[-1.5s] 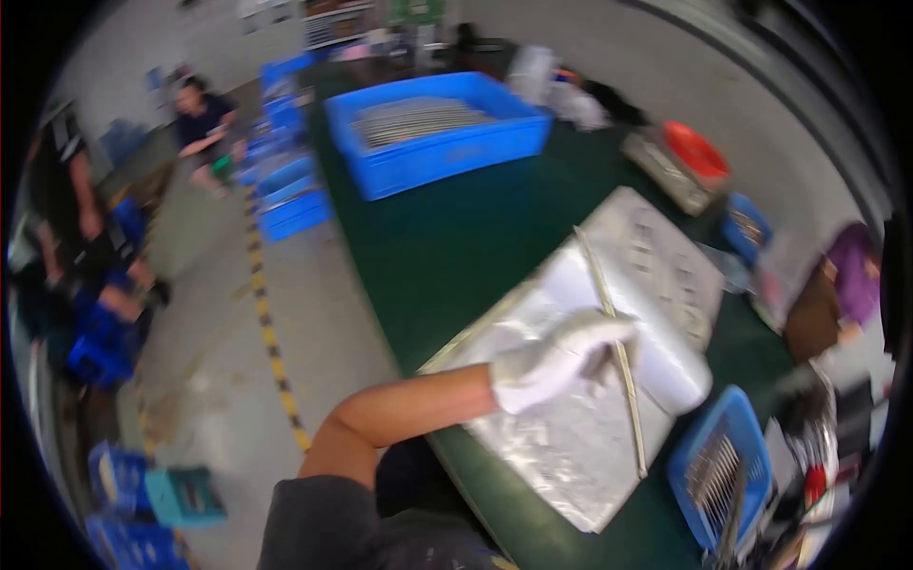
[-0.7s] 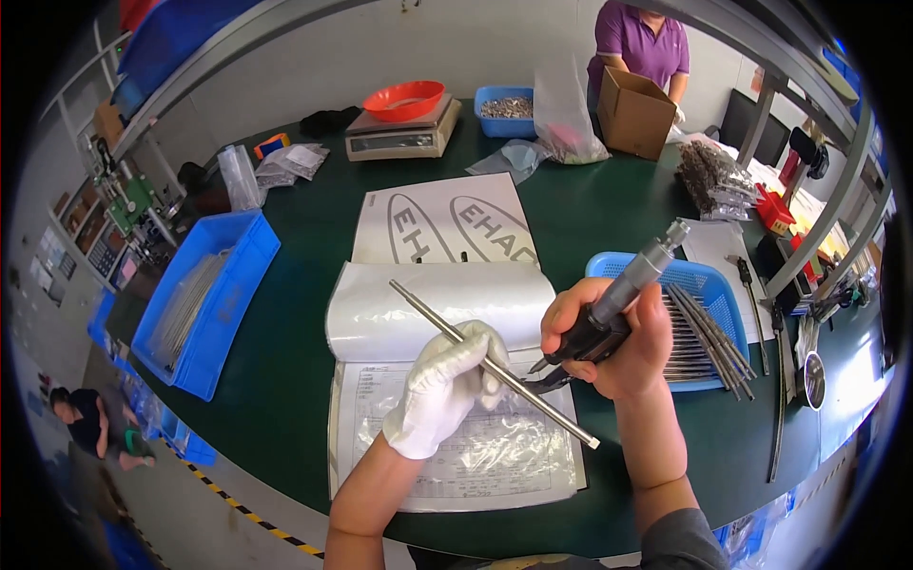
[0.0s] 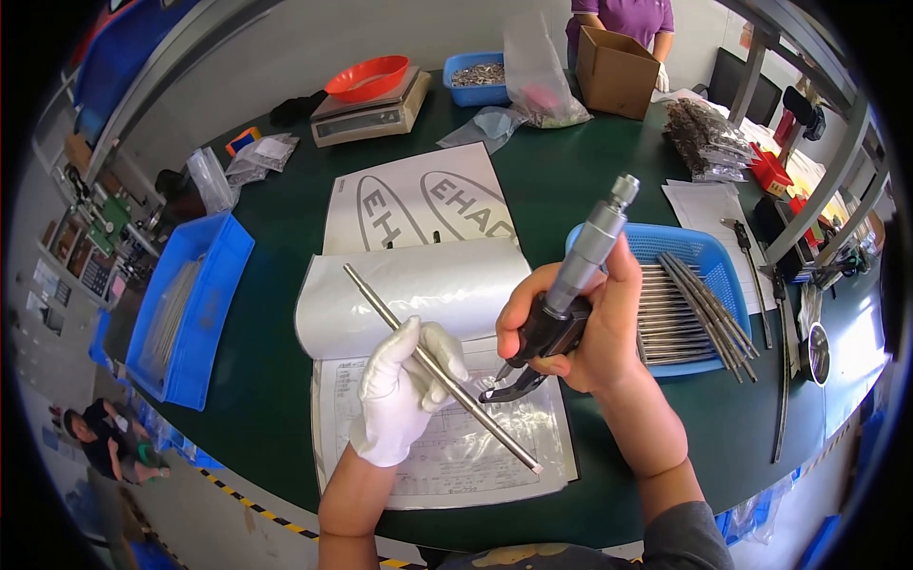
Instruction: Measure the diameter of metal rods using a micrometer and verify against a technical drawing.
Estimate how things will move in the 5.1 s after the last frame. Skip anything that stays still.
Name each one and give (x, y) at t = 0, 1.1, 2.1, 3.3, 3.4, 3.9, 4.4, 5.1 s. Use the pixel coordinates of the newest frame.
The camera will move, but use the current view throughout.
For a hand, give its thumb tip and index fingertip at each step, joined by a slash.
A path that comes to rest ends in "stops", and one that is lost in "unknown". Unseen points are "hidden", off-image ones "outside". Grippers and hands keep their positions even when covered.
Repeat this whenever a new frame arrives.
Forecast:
steel rod: (439, 372) (485, 399) (497, 396) (493, 400) (493, 400) (497, 401) (490, 407) (510, 421)
left hand: (406, 315)/(450, 369) (439, 330)/(475, 370) (456, 324)/(487, 364) (437, 317)/(463, 344) (436, 318)/(463, 346) (444, 319)/(470, 345) (423, 306)/(446, 342) (447, 316)/(472, 351)
right hand: (629, 215)/(500, 326) (645, 231)/(523, 328) (646, 230)/(530, 314) (618, 224)/(515, 305) (617, 223)/(513, 309) (618, 226)/(521, 306) (606, 224)/(503, 315) (593, 230)/(520, 314)

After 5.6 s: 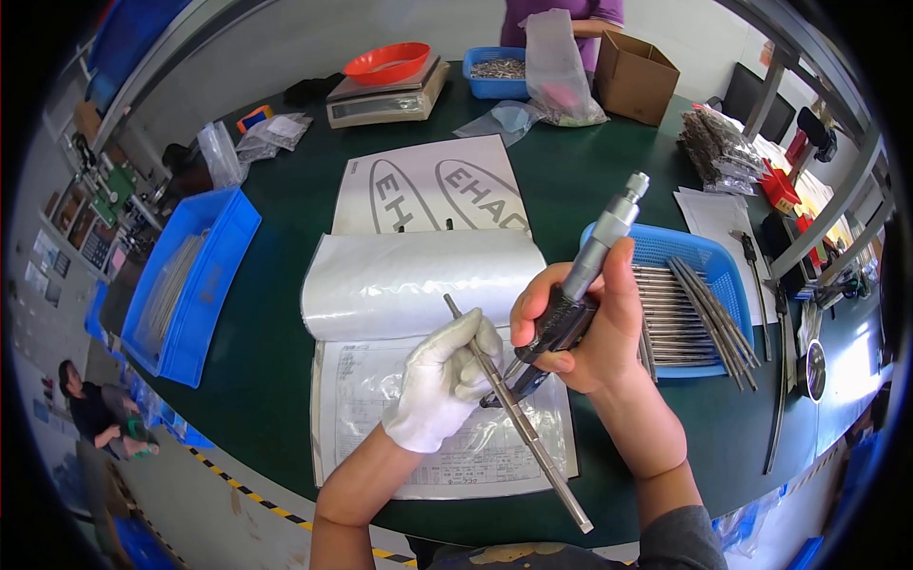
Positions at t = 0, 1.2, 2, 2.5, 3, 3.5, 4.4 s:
digital micrometer: (572, 296) (561, 292) (590, 259) (787, 280) (799, 286) (795, 289) (641, 303)
steel rod: (515, 415) (512, 422) (405, 397) (590, 294) (594, 314) (594, 314) hidden
left hand: (460, 305)/(483, 340) (464, 311)/(485, 337) (381, 273)/(395, 310) (592, 224)/(582, 253) (633, 286)/(617, 284) (692, 297)/(690, 312) (493, 303)/(503, 330)
right hand: (640, 233)/(535, 309) (627, 231)/(526, 301) (655, 196)/(538, 256) (818, 270)/(804, 237) (831, 288)/(824, 249) (830, 287)/(817, 257) (705, 244)/(598, 303)

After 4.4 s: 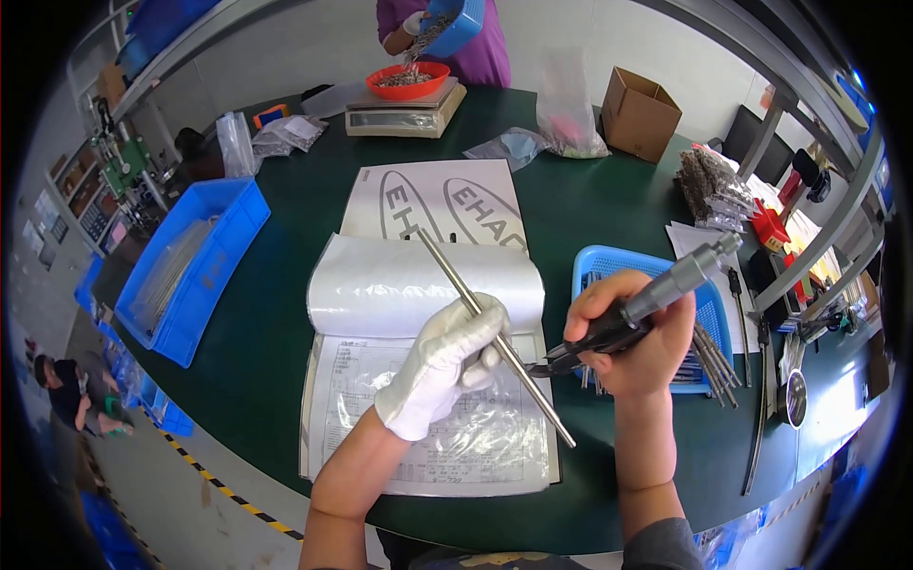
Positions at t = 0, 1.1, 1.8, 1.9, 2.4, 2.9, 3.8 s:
digital micrometer: (631, 313) (596, 321) (582, 312) stops
steel rod: (496, 339) (511, 386) (506, 396) (509, 399) (511, 402) (508, 404) (527, 416)
left hand: (496, 305)/(502, 333) (510, 341)/(516, 361) (469, 307)/(492, 331) (473, 308)/(497, 332) (478, 309)/(504, 332) (465, 306)/(487, 327) (481, 316)/(502, 345)
right hand: (691, 264)/(592, 310) (666, 269)/(548, 328) (649, 243)/(529, 318) (655, 249)/(538, 321) (653, 256)/(539, 320) (641, 248)/(531, 321) (644, 249)/(554, 315)

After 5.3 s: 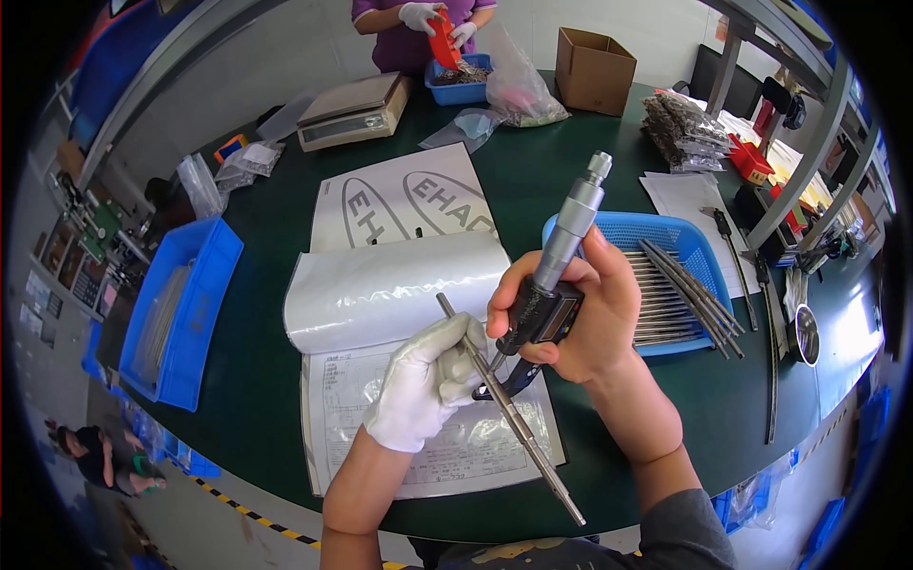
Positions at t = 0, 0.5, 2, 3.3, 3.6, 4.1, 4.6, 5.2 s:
digital micrometer: (544, 288) (540, 290) (785, 251) (770, 268) (672, 259) (588, 296) (582, 294) (552, 289)
steel rod: (509, 410) (502, 417) (564, 326) hidden hidden hidden hidden hidden
steel rod: hidden hidden hidden (554, 232) (474, 322) (486, 357) (501, 367) (493, 375)
left hand: (449, 312)/(476, 331) (451, 315)/(473, 327) (569, 250)/(543, 268) (539, 187)/(555, 222) (459, 282)/(477, 307) (470, 316)/(490, 336) (481, 314)/(499, 338) (472, 311)/(499, 333)
right hand: (600, 212)/(505, 297) (588, 224)/(505, 302) (845, 267)/(794, 208) (832, 260)/(780, 233) (745, 210)/(640, 243) (656, 223)/(539, 303) (645, 214)/(532, 302) (615, 220)/(509, 300)

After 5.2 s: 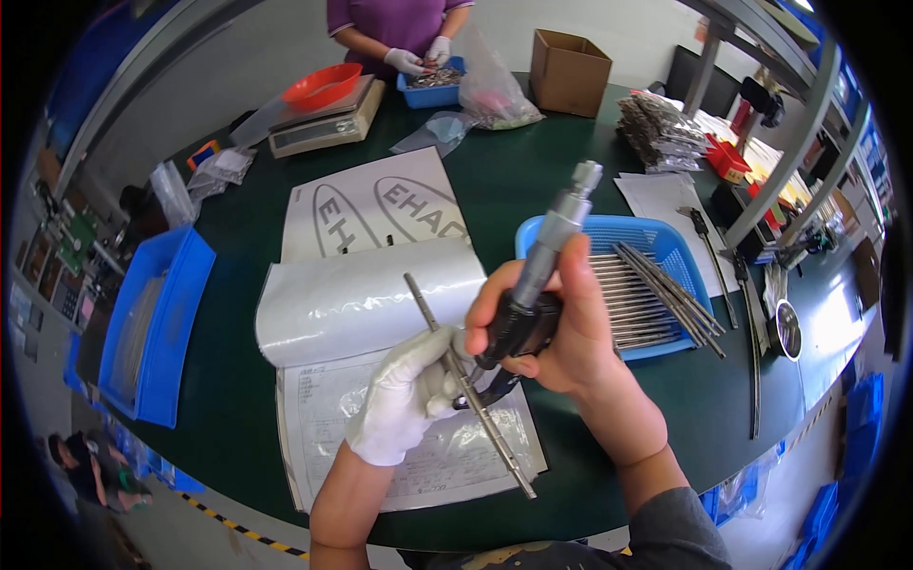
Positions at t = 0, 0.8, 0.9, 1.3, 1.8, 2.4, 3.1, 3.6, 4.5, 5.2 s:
digital micrometer: (524, 302) (528, 301) (529, 300) (525, 300) (523, 314) (524, 302) (518, 313) (507, 315) stops
steel rod: (466, 388) (467, 396) (471, 397) (473, 399) (473, 413) (485, 421) (486, 420) (476, 426) stops
left hand: (442, 323)/(470, 345) (416, 314)/(443, 329) (419, 314)/(446, 330) (425, 316)/(452, 333) (401, 305)/(426, 325) (410, 308)/(436, 333) (421, 311)/(445, 338) (414, 309)/(440, 332) stops
right hand: (588, 228)/(478, 314) (585, 216)/(476, 312) (586, 220)/(480, 311) (588, 234)/(480, 316) (583, 234)/(479, 334) (572, 219)/(479, 314) (581, 239)/(473, 333) (562, 235)/(457, 336) (565, 239)/(463, 322) (556, 242)/(461, 329)

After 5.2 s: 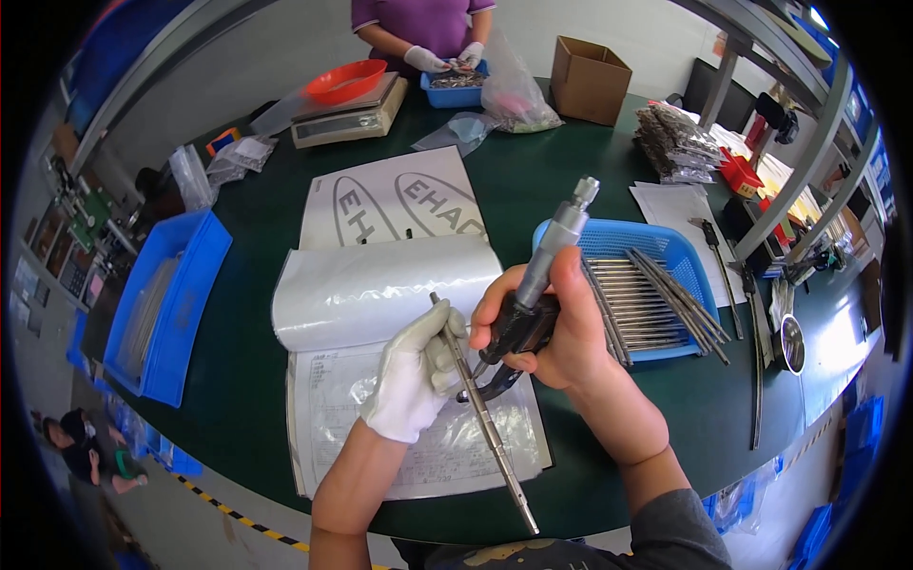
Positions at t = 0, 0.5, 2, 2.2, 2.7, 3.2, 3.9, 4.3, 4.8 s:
digital micrometer: (526, 304) (441, 424) (559, 463) (556, 471) (555, 472) (551, 476) (545, 478) (532, 487) (623, 462)
steel rod: (484, 416) (297, 430) (302, 420) (296, 418) (295, 402) (299, 401) (303, 401) (340, 431) (331, 462)
left hand: (430, 297)/(454, 323) (213, 355)/(235, 375) (230, 377)/(259, 399) (221, 389)/(250, 398) (221, 390)/(245, 396) (227, 386)/(244, 396) (231, 383)/(247, 390) (268, 391)/(289, 403) (286, 435)/(280, 420)
right hand: (576, 239)/(480, 319) (445, 395)/(424, 367) (544, 467)/(535, 433) (542, 474)/(534, 432) (542, 476)/(537, 407) (540, 481)/(532, 415) (538, 482)/(529, 415) (525, 485)/(523, 419) (613, 465)/(633, 450)

